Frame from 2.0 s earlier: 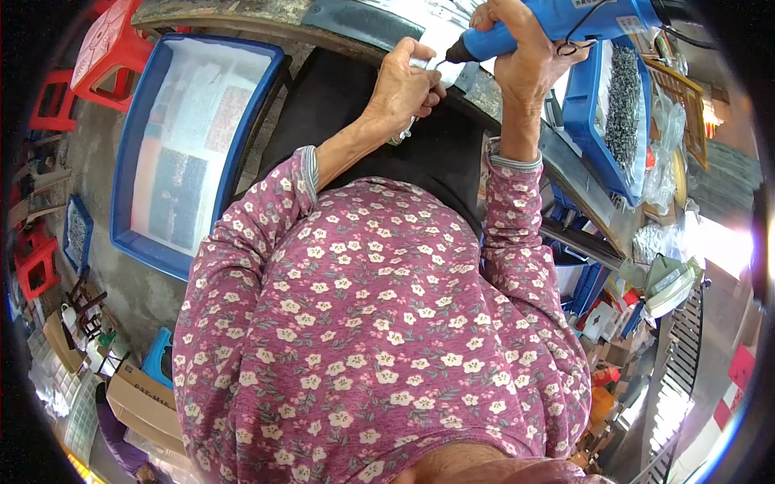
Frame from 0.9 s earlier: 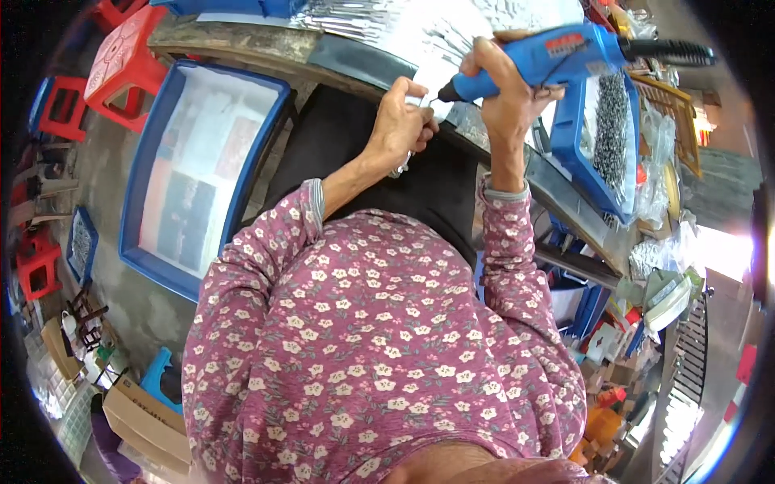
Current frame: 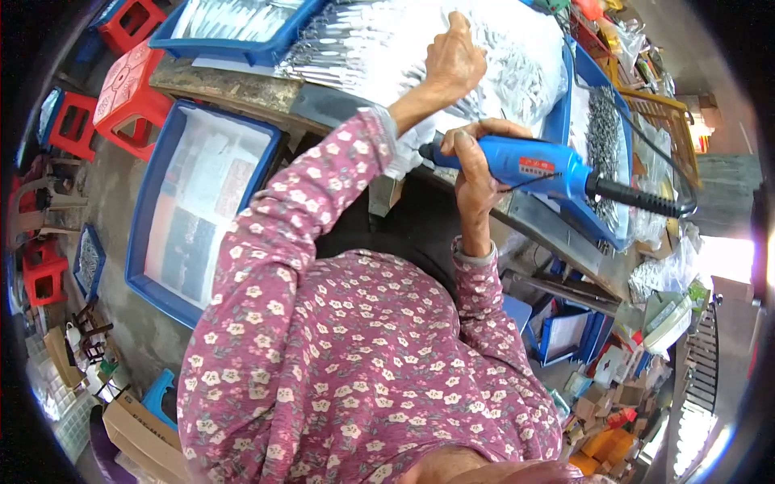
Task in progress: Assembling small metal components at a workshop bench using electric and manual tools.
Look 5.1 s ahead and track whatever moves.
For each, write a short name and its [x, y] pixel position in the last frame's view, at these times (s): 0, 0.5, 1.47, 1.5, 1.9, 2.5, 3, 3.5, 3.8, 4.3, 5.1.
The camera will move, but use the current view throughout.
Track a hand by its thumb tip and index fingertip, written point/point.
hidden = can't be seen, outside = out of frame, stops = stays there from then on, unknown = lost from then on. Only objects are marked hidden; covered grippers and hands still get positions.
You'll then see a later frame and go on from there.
blue electric screwdriver: [523, 165] [522, 167] [519, 154] [518, 155] [525, 141] [539, 116] [514, 103] [500, 102] [496, 95] [494, 87] [490, 88]
slim metal compass with white top: hidden hidden hidden hidden [378, 68] [388, 185] [388, 176] stops
left hand: [481, 51]/[472, 37] [457, 58]/[454, 59] outside outside [384, 78]/[385, 65] [407, 153]/[401, 139] stops
right hand: [458, 134]/[485, 117] [463, 135]/[490, 120] [459, 128]/[486, 111] [458, 127]/[484, 109] [462, 120]/[487, 96] [475, 101]/[493, 83] [463, 93]/[472, 72] [450, 82]/[462, 71] [434, 80]/[451, 74] [431, 78]/[451, 69] [438, 72]/[455, 61]

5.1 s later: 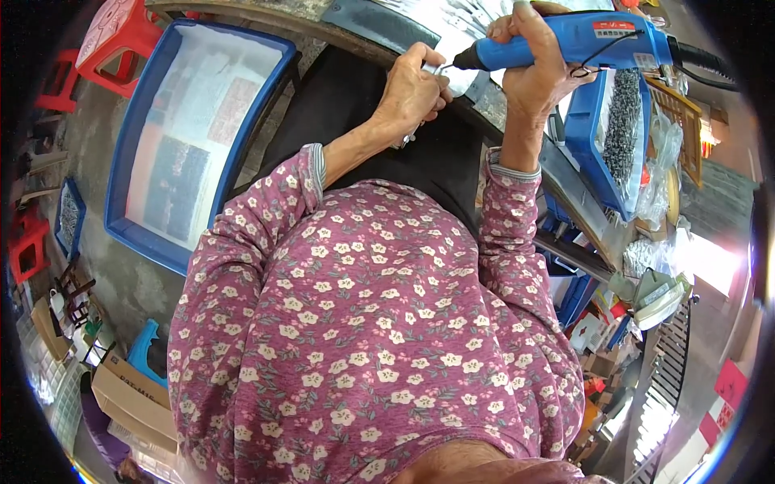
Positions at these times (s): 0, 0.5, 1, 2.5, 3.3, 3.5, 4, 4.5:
blue electric screwdriver: [581, 38] [577, 35] [559, 25] hidden hidden hidden hidden [588, 14]
slim metal compass with white top: [421, 103] [419, 103] hidden [415, 112] [426, 93] [374, 126] [401, 132] [533, 109]
left hand: [445, 79]/[443, 68] [444, 79]/[439, 67] [448, 77]/[445, 63] [441, 89]/[435, 75] [428, 96]/[427, 98] [377, 125]/[375, 129] [404, 135]/[401, 141] [546, 101]/[535, 117]
right hand: [535, 5]/[546, 1] [539, 12]/[537, 3] outside outside [595, 39]/[597, 31] [570, 159]/[556, 144] [461, 185]/[455, 187] [418, 192]/[427, 189]

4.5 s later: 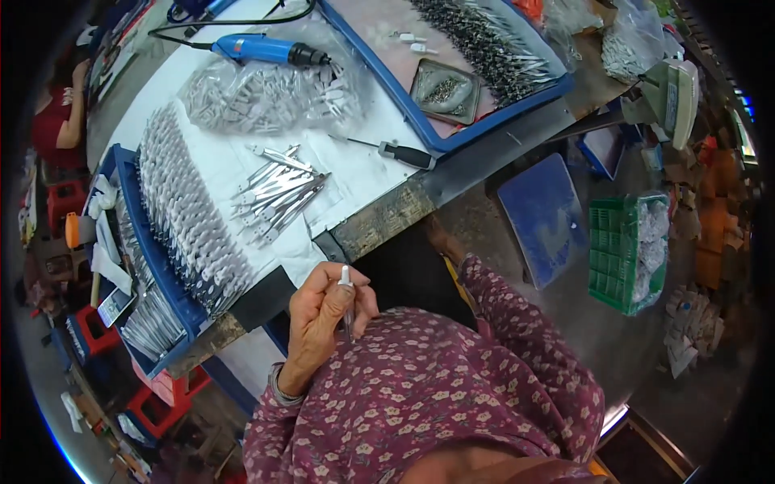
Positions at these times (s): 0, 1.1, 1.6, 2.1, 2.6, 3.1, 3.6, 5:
slim metal compass with white top: [348, 302] [366, 205] [372, 206] [413, 196] [418, 211] [416, 217] [420, 214] [380, 198]
wooden box with hinged lid: hidden [442, 171] [448, 173] [465, 169] [453, 171] [464, 210] stops
left hand: [343, 285]/[360, 281] [413, 209]/[418, 199] [405, 212]/[414, 206] [408, 195]/[417, 191] [414, 205]/[422, 198] [410, 214]/[416, 203] [413, 213]/[422, 200] [433, 209]/[438, 198]
right hand: [429, 224]/[431, 215] [434, 194]/[433, 187] [436, 189]/[434, 187] [423, 151]/[430, 156] [414, 160]/[415, 159] [421, 187]/[428, 192] [442, 211]/[444, 219] [511, 229]/[509, 230]

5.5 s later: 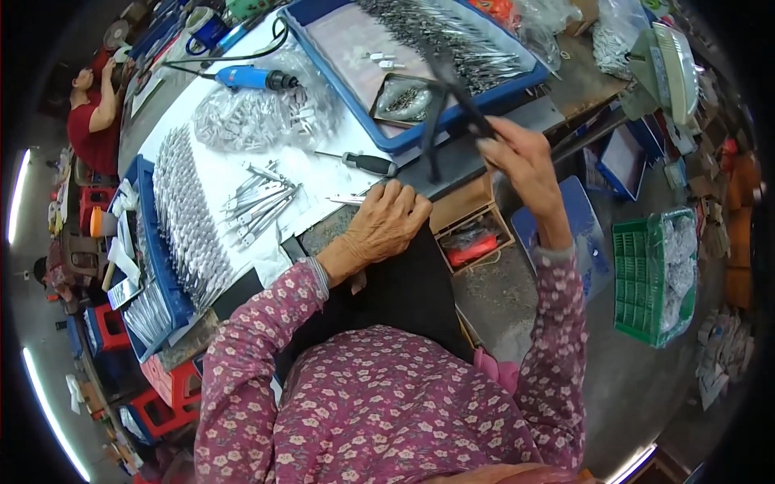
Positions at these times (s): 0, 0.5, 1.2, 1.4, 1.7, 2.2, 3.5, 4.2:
slim metal compass with white top: [350, 200] [349, 199] [344, 200] [355, 200] [355, 200] [399, 216] [401, 213] [412, 206]
small black hacksaw: [451, 103] [406, 103] [407, 110] stops
bundle of red and clear plastic bags: [471, 247] [471, 247] [471, 247] [471, 247] [467, 253] [474, 249] [501, 245] [526, 257]
left hand: [411, 219]/[414, 207] [407, 216]/[413, 206] [398, 206]/[404, 201] [400, 208]/[409, 200] [391, 212]/[402, 203] [388, 215]/[400, 204] [389, 213]/[404, 203] [397, 209]/[409, 202]
right hand: [484, 145]/[474, 135] [438, 110]/[446, 108] [493, 176]/[482, 174] [484, 221]/[479, 218] [461, 245]/[469, 231] [457, 255]/[456, 237] [502, 265]/[512, 245] [528, 267]/[530, 252]

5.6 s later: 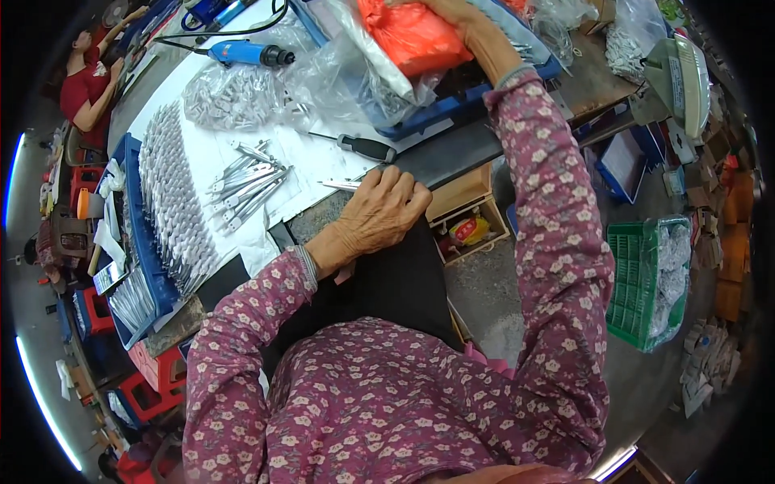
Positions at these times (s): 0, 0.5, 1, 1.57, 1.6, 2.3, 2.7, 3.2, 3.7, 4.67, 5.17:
slim metal compass with white top: [344, 185] [345, 201] [411, 221] [390, 229] [391, 229] [390, 226] [391, 226] [395, 227] [344, 209] [349, 211] [351, 208]
bundle of red and clear plastic bags: [400, 42] [401, 54] [404, 94] stops
yellow and red plastic packet: [469, 230] [469, 230] [469, 230] [481, 237] [481, 238] [534, 253] [492, 280] [491, 263] [534, 276] [357, 20] [390, 26]
left hand: [421, 249]/[429, 239] [393, 218]/[402, 211] [396, 222]/[409, 216] [383, 224]/[396, 212] [384, 225]/[396, 212] [385, 220]/[400, 212] [383, 220]/[400, 211] [383, 224]/[403, 211] [406, 231]/[411, 221] [413, 243]/[420, 230] [414, 221]/[415, 217]

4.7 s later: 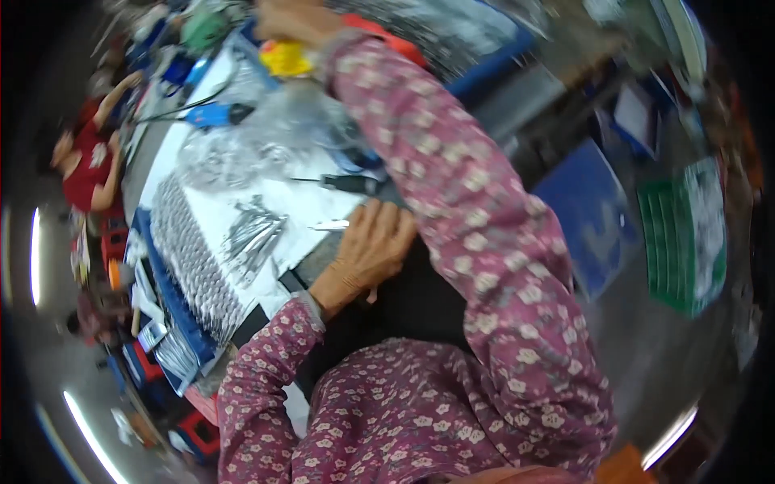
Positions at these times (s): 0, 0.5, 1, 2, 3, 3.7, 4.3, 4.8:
slim metal compass with white top: [333, 225] [331, 221] [386, 226] [366, 242] [371, 237] [383, 228] [393, 221] [385, 223]
crumpled white bag: [498, 219] [498, 219] [498, 219] [500, 219] [505, 216] [488, 213] [480, 209] [438, 227]
left hand: [404, 238]/[406, 223] [399, 217]/[398, 213] [381, 226]/[386, 213] [359, 240]/[372, 222] [375, 229]/[369, 224] [374, 229]/[382, 212] [381, 226]/[388, 214] [373, 227]/[388, 209]
right hand: [261, 24]/[263, 25] [528, 191]/[511, 178] [476, 231]/[481, 224] [486, 231]/[486, 226] [513, 225]/[510, 213] [509, 218]/[495, 206] [499, 216]/[485, 199] [441, 249]/[431, 235]

